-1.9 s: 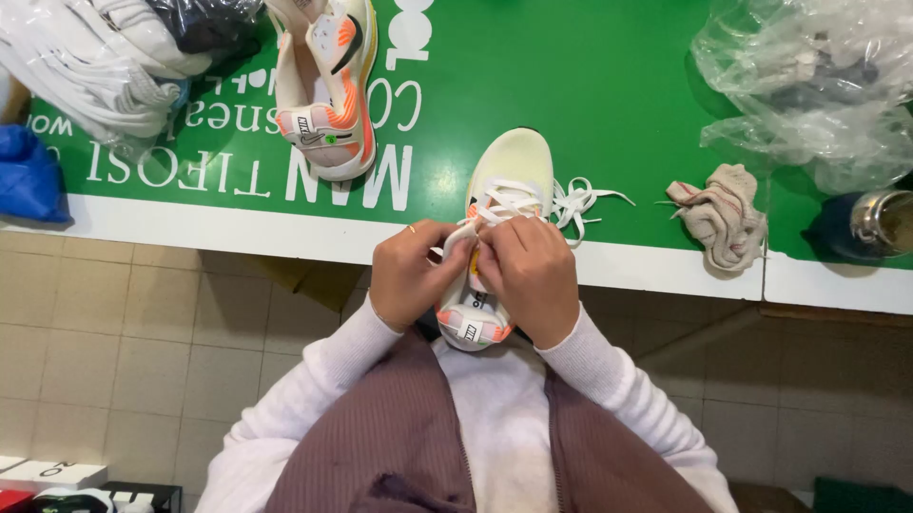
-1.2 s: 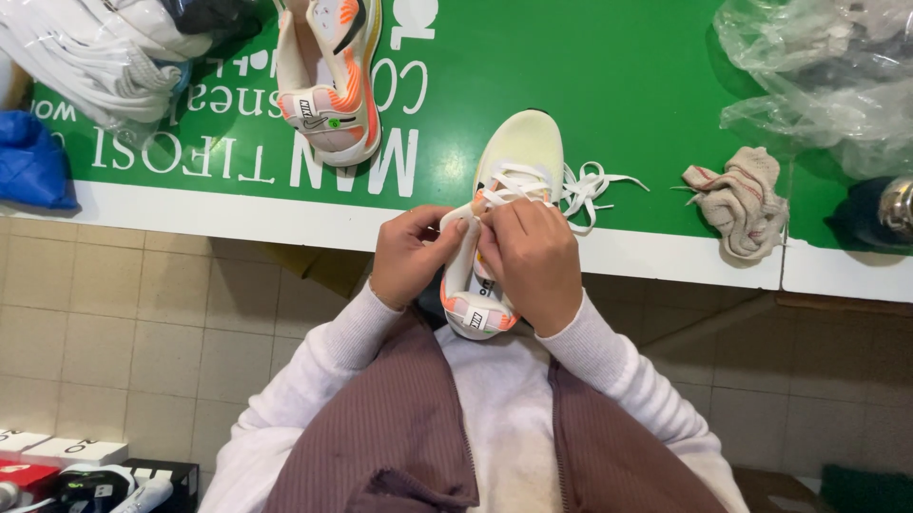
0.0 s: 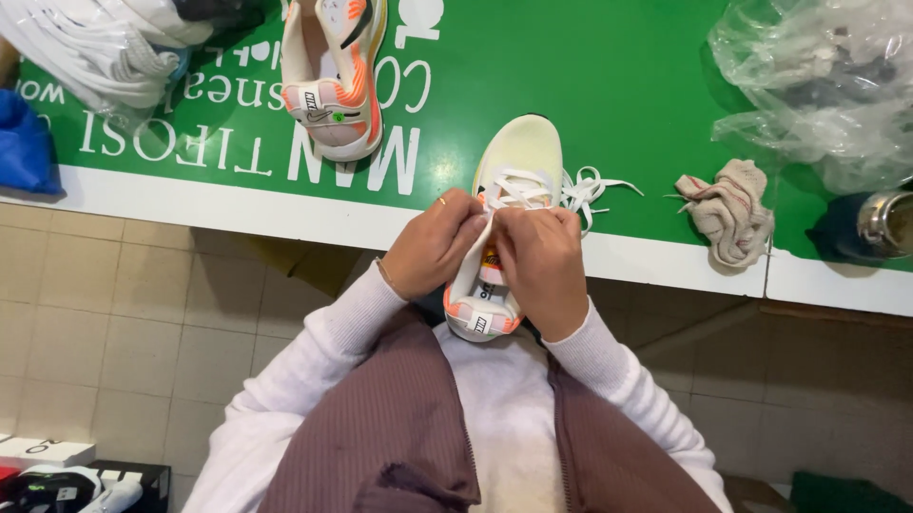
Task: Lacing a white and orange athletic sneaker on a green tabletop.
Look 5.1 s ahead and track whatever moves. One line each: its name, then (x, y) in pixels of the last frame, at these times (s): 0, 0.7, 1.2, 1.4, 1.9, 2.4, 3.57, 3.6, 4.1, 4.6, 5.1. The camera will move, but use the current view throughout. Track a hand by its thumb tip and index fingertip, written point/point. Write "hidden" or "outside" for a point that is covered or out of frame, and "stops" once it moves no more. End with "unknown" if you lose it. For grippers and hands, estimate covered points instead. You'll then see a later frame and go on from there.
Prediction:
white and orange sneaker: (502, 225) (505, 227) (503, 230) (499, 232) (488, 234) (489, 237) (492, 237) (492, 237) (488, 235) (477, 227) (482, 226)
white shoelace threaded in sneaker: (514, 195) (509, 223) (493, 226) (493, 229) (490, 218) (489, 223) (477, 225) (476, 225) (448, 233) (476, 214) (484, 211)
left hand: (482, 222)/(480, 216) (382, 188)/(383, 201) (245, 205)/(249, 215) (257, 227)/(262, 237) (456, 266)/(453, 241) (457, 262)/(447, 256) (360, 232)/(362, 250) (344, 231)/(348, 250) (34, 358)/(51, 359) (470, 270)/(481, 255) (486, 250)/(485, 242)
right hand: (495, 223)/(497, 223) (548, 265)/(575, 206) (547, 260)/(566, 221) (544, 260)/(563, 226) (528, 233)/(529, 228) (522, 210)/(500, 193) (527, 265)/(553, 214) (526, 267)/(554, 214) (522, 271)/(549, 224) (494, 284)/(507, 252) (510, 264)/(542, 231)

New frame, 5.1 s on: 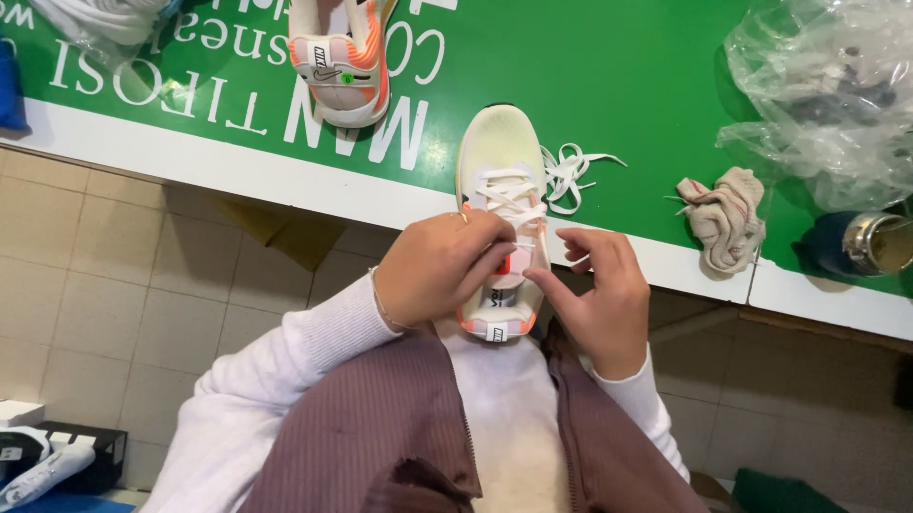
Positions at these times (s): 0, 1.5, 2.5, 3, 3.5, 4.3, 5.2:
white shoelace threaded in sneaker: (508, 207) (513, 200) (509, 198) (511, 198) (510, 196) (513, 195) (505, 174)
left hand: (507, 248)/(505, 239) (528, 240)/(520, 235) (531, 232)/(524, 244) (525, 231)/(524, 239) (531, 230)/(514, 239) (532, 232)/(518, 241) (532, 218)/(520, 213)
right hand: (528, 263)/(564, 233) (568, 252)/(564, 243) (570, 253)/(561, 241) (555, 257)/(556, 239) (558, 257)/(558, 240) (557, 254)/(558, 235) (563, 245)/(562, 251)

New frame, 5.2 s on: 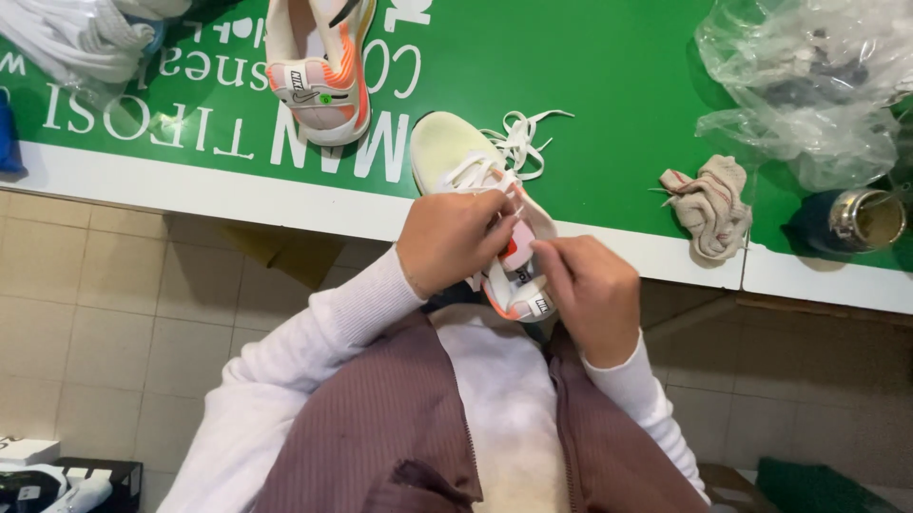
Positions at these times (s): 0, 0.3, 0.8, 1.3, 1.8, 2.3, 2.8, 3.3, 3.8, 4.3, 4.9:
white and orange sneaker: (486, 214) (493, 214) (502, 227) (527, 232) (530, 233) (530, 231) (544, 233) (533, 239) (535, 244) (525, 243) (498, 186)
white shoelace threaded in sneaker: (478, 181) (484, 196) (505, 267) (529, 257) (512, 238) (503, 240) (512, 254) (503, 253) (514, 245) (501, 237) (493, 170)
left hand: (510, 221)/(498, 217) (528, 252)/(517, 253) (524, 204)/(519, 194) (504, 192)/(499, 180) (500, 191)/(507, 191) (504, 195)/(509, 191) (516, 206)/(522, 197) (513, 197)/(516, 195) (487, 172)/(488, 178) (246, 76)/(240, 77) (456, 305)/(421, 294)
right hand: (540, 244)/(541, 251) (535, 250)/(526, 239) (596, 248)/(571, 244) (840, 331)/(862, 322) (548, 197)/(547, 197) (532, 194)/(538, 209) (532, 201)/(543, 218) (532, 209)/(532, 210) (572, 225)/(585, 213) (582, 213)/(586, 211) (556, 186)/(593, 203)

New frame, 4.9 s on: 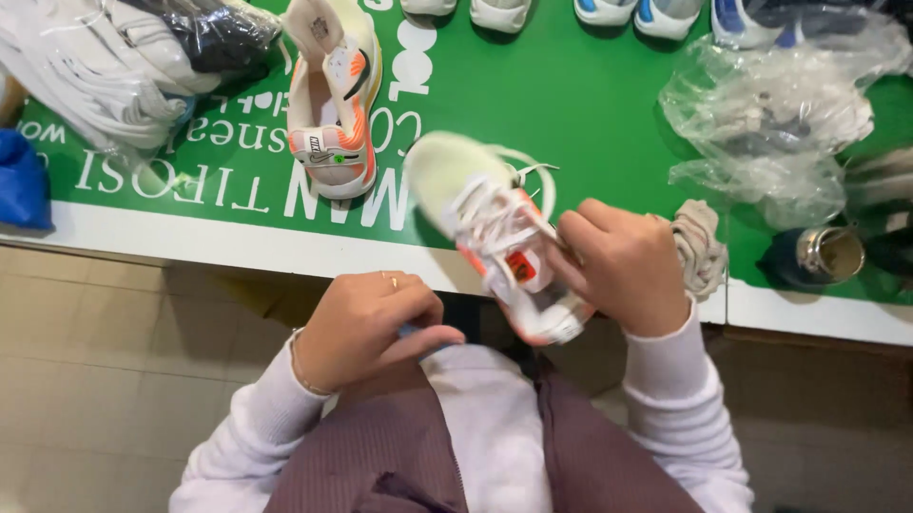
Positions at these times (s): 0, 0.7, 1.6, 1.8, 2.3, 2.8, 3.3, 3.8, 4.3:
white and orange sneaker: (496, 235) (512, 245) (483, 238) (485, 240) (485, 244) (496, 235) stops
white shoelace threaded in sneaker: (492, 221) (516, 237) (487, 212) (492, 214) (487, 224) (532, 243) (518, 248) (507, 243) (508, 241)
left hand: (462, 334)/(429, 324) (495, 273)/(496, 261) (473, 265)/(442, 263) (482, 268)/(440, 263) (460, 258)/(446, 266) (474, 263)/(476, 265) (486, 323)/(501, 300) (492, 329)/(504, 304) (495, 300)/(492, 298)
right hand: (546, 237)/(578, 252) (540, 282)/(552, 314) (555, 242)/(551, 237) (544, 253)/(546, 272) (800, 308)/(695, 252) (773, 263)/(785, 242) (551, 264)/(541, 262) (514, 271)/(517, 274) (504, 265)/(509, 270)

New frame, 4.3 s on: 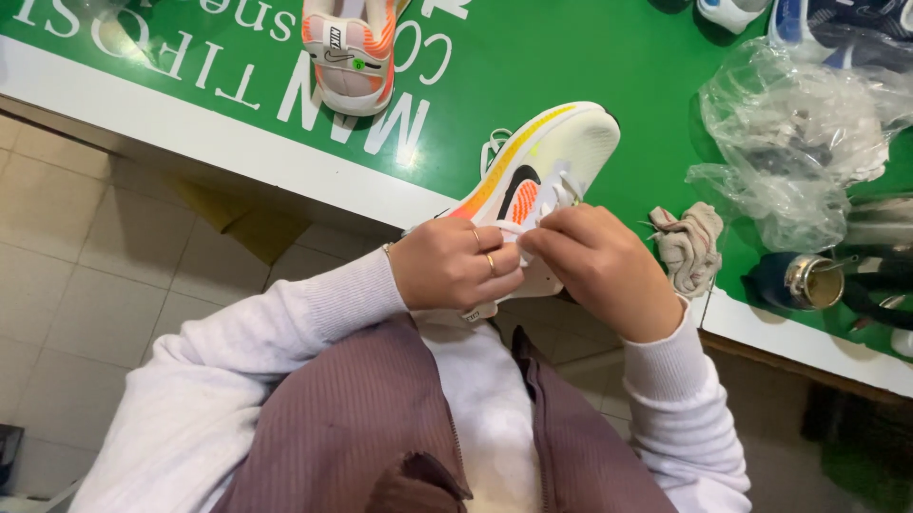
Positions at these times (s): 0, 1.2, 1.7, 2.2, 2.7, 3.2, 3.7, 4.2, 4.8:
white and orange sneaker: (531, 200) (505, 196) (507, 200) (510, 202) (509, 204) (507, 202) (509, 201) (509, 201) (525, 198)
white shoelace threaded in sneaker: (549, 211) (491, 167) (523, 164) (523, 179) (524, 187) (521, 177) (518, 177) (544, 165) (557, 179)
left hand: (518, 272)/(509, 269) (484, 182)/(474, 175) (486, 192)/(479, 188) (489, 193)/(483, 184) (484, 196)/(489, 179) (476, 231)/(474, 229) (457, 185)/(442, 191) (504, 212)/(522, 119) (536, 226)/(525, 210)
right hand: (531, 235)/(533, 241) (504, 166)/(502, 169) (497, 194)/(509, 190) (506, 232)/(513, 230) (500, 289)/(503, 283) (528, 230)/(533, 222) (576, 198)/(566, 180) (564, 178)/(534, 176) (614, 209)/(623, 181)

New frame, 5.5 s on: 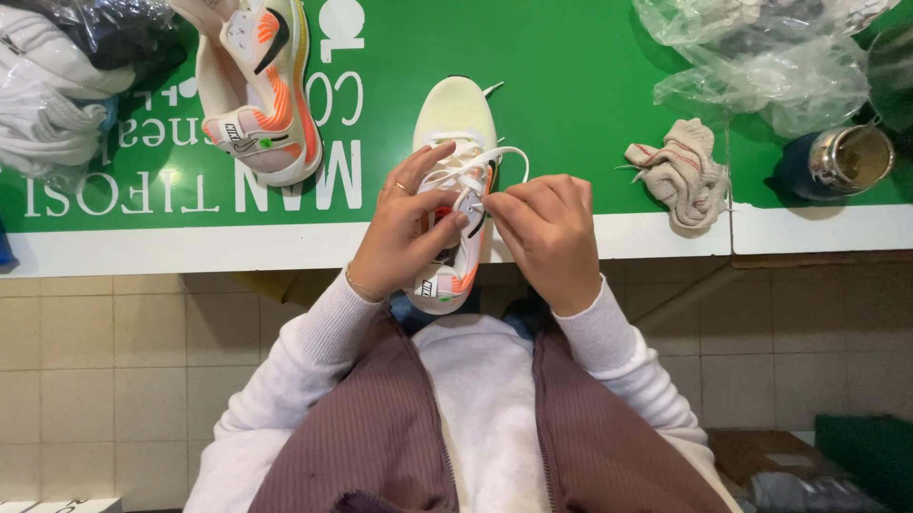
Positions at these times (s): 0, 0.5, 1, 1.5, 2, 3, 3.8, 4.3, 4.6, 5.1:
white and orange sneaker: (454, 195) (456, 191) (455, 205) (455, 204) (460, 204) (443, 203) (439, 203) (445, 189) (440, 182) (466, 202)
white shoelace threaded in sneaker: (468, 168) (469, 159) (476, 164) (476, 163) (478, 167) (450, 182) (451, 165) (446, 140) stops
left hand: (468, 218)/(465, 207) (476, 212)/(468, 201) (473, 210)/(470, 206) (478, 210)/(473, 207) (479, 205)/(474, 201) (454, 303)/(447, 299) (458, 206)/(453, 207) (444, 166)/(404, 178) (450, 208)/(405, 215) (424, 112)/(405, 140)
right hand: (490, 198)/(490, 202) (488, 186)/(484, 191) (488, 196)/(487, 192) (485, 200)/(486, 196) (464, 249)/(484, 196) (486, 229)/(489, 196) (472, 260)/(479, 249) (411, 301)/(429, 247) (477, 243)/(493, 240) (535, 282)/(545, 165)

